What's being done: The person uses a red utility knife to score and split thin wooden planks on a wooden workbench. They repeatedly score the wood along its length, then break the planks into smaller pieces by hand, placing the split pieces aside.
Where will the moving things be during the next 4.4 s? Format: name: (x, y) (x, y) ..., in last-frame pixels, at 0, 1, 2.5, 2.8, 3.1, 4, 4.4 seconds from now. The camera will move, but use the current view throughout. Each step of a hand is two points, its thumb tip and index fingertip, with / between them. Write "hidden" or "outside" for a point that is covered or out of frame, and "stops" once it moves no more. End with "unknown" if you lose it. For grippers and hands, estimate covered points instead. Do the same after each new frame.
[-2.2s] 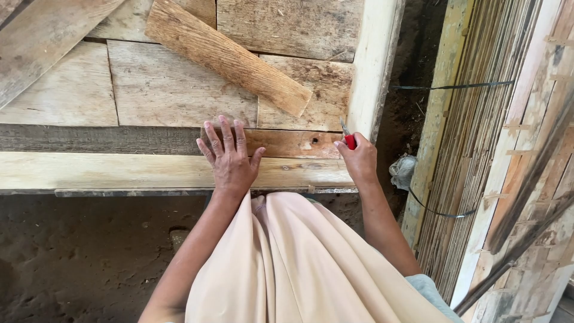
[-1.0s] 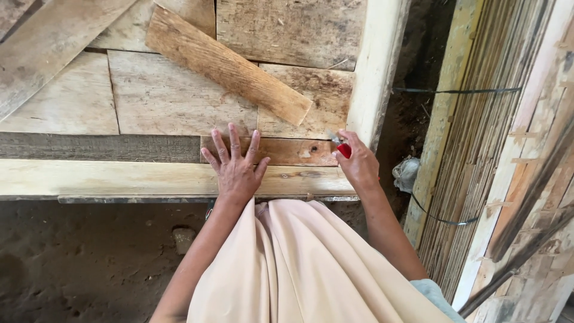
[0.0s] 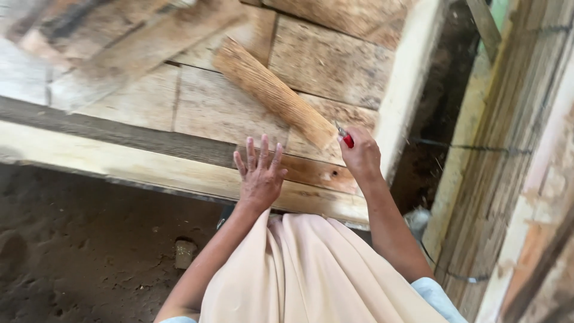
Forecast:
red utility knife: (346, 139) (375, 31) (410, 97) (460, 85) (452, 81) (241, 85) (184, 68)
thin wood sliver: (365, 101) (365, 101) (430, 53) (471, 48) (437, 38) hidden hidden
left hand: (286, 171)/(282, 146) (340, 80)/(349, 50) (411, 72)/(410, 76) (456, 68)/(453, 66) (447, 73)/(446, 68) (202, 87)/(203, 77) (150, 76)/(125, 37)
right hand: (339, 139)/(344, 134) (362, 31)/(366, 46) (398, 86)/(400, 83) (445, 78)/(447, 79) (444, 72)/(444, 77) (232, 87)/(232, 80) (171, 72)/(176, 68)

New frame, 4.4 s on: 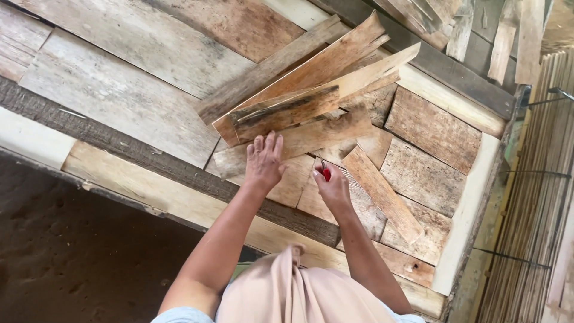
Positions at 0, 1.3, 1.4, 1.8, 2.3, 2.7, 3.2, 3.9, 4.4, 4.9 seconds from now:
red utility knife: (326, 172) (353, 199) (351, 199) (363, 191) (382, 192) (370, 182) (345, 179) (260, 183) (232, 179) (258, 159)
orange-brown grained plank: (383, 195) (383, 195) (383, 195) (383, 195) (386, 193) (364, 178) (338, 167) (259, 174) (232, 171) (261, 151)
long pale tan plank: (292, 143) (260, 170) (254, 165) (257, 188) (203, 175) (226, 173) (280, 176) (246, 179) stops
left hand: (285, 168)/(279, 137) (243, 190)/(235, 186) (247, 182)/(233, 188) (250, 187)/(247, 189) (198, 183)/(194, 184) (229, 183)/(221, 179) (274, 190)/(268, 185) (219, 187)/(216, 183) (219, 189)/(189, 166) (211, 189)/(211, 172)
right hand: (315, 174)/(316, 170) (339, 187)/(346, 178) (337, 189)/(343, 180) (347, 193)/(350, 189) (376, 206)/(382, 180) (355, 192)/(366, 163) (330, 192)/(339, 160) (252, 194)/(246, 163) (223, 188)/(216, 158) (250, 163)/(250, 132)

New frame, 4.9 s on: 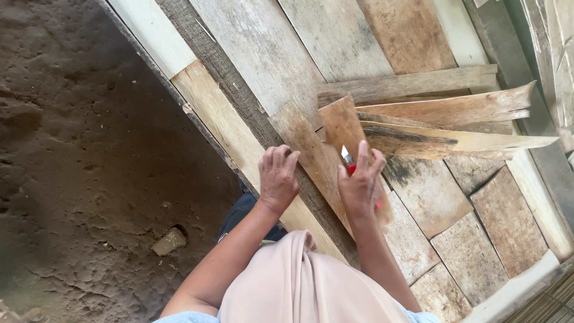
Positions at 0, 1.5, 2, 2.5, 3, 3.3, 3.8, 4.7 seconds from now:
red utility knife: (353, 170) (311, 195) (324, 190) (340, 193) (368, 193) (337, 204) (319, 205) (318, 209)
orange-brown grained plank: (356, 161) (354, 154) (354, 154) (354, 154) (357, 155) (316, 170) (297, 172) (294, 169)
long pale tan plank: (321, 170) (309, 182) (303, 180) (306, 181) (310, 186) stops
left hand: (287, 169)/(297, 154) (279, 161)/(269, 140) (293, 173)/(269, 140) (297, 183)/(271, 141) (298, 184)/(270, 140) (297, 184)/(269, 141) (262, 175)/(248, 139) (284, 161)/(273, 133)
right hand: (342, 168)/(362, 142) (298, 195)/(308, 170) (318, 193)/(319, 174) (328, 197)/(337, 189) (354, 190)/(372, 173) (320, 209)/(332, 185) (304, 210)/(313, 182) (301, 209)/(314, 177)

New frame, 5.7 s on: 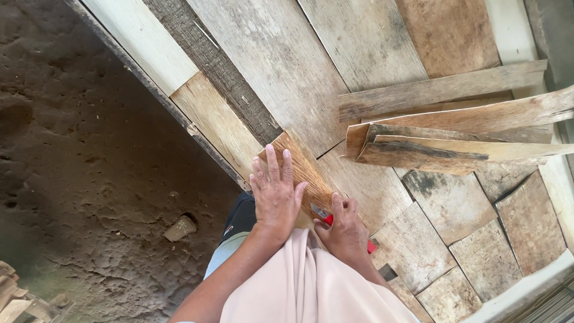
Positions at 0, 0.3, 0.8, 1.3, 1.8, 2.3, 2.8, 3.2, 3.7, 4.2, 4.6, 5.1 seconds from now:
red utility knife: (334, 223) (333, 223) (342, 224) (383, 235) (388, 245) (374, 239) (375, 256) (374, 258) (362, 253) (364, 251) (362, 256) (359, 268)
orange-brown grained plank: (309, 186) (309, 186) (310, 184) (318, 191) (316, 191) (316, 191) (314, 191) (317, 193) (320, 196) stops
left hand: (306, 184)/(287, 150) (307, 186)/(287, 151) (311, 189)/(286, 151) (313, 188)/(288, 151) (312, 191)/(290, 153) (312, 191)/(291, 153) (311, 191)/(289, 153) (314, 193)/(292, 154) (313, 191)/(293, 153) (302, 182)/(288, 150) (302, 190)/(285, 154) (322, 199)/(294, 155)
right hand: (316, 225)/(334, 196) (317, 226)/(335, 196) (331, 224)/(343, 200) (369, 239)/(366, 230) (373, 250)/(374, 240) (363, 243)/(365, 233) (361, 256)/(375, 240) (359, 258)/(372, 242) (347, 254)/(365, 234) (350, 254)/(366, 233) (347, 257)/(365, 237) (350, 263)/(365, 245)

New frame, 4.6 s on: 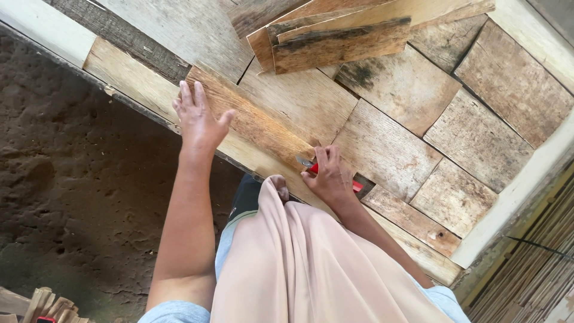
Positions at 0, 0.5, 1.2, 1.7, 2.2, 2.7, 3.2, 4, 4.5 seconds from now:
red utility knife: (320, 170) (322, 184) (327, 181) (341, 174) (340, 182) (333, 174) (322, 170) stops
left hand: (230, 118)/(197, 86) (248, 118)/(199, 81) (252, 114)/(202, 76) (253, 115)/(202, 77) (253, 115)/(205, 75) (250, 115)/(202, 75) (248, 117)/(198, 77) (248, 117)/(199, 81) (248, 119)/(198, 84)
right hand: (307, 176)/(316, 150) (313, 183)/(319, 158) (312, 180)/(322, 153) (320, 181)/(342, 156) (332, 180)/(339, 164) (317, 172)/(324, 149) (305, 173)/(318, 145) stops

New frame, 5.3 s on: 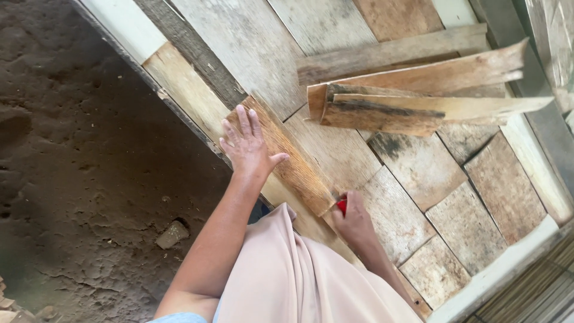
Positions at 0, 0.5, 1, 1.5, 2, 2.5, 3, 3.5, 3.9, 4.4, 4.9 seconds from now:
red utility knife: (342, 205) (269, 112) (264, 110) (265, 109) (264, 114) (264, 110) (260, 108) (279, 120) (282, 106) (261, 105) (261, 109)
left hand: (285, 160)/(251, 113) (282, 161)/(253, 114) (283, 160)/(254, 113) (285, 160)/(252, 113) (285, 161)/(252, 114) (282, 161)/(253, 114) (268, 144)/(256, 115) (286, 161)/(253, 115) stops
right hand: (331, 211)/(338, 201) (267, 116)/(273, 111) (265, 114)/(269, 110) (264, 116)/(269, 111) (265, 121)/(266, 111) (267, 115)/(269, 110) (263, 115)/(267, 113) (276, 128)/(284, 130) (280, 111)/(286, 112) (260, 110)/(266, 106) (262, 114)/(267, 112)

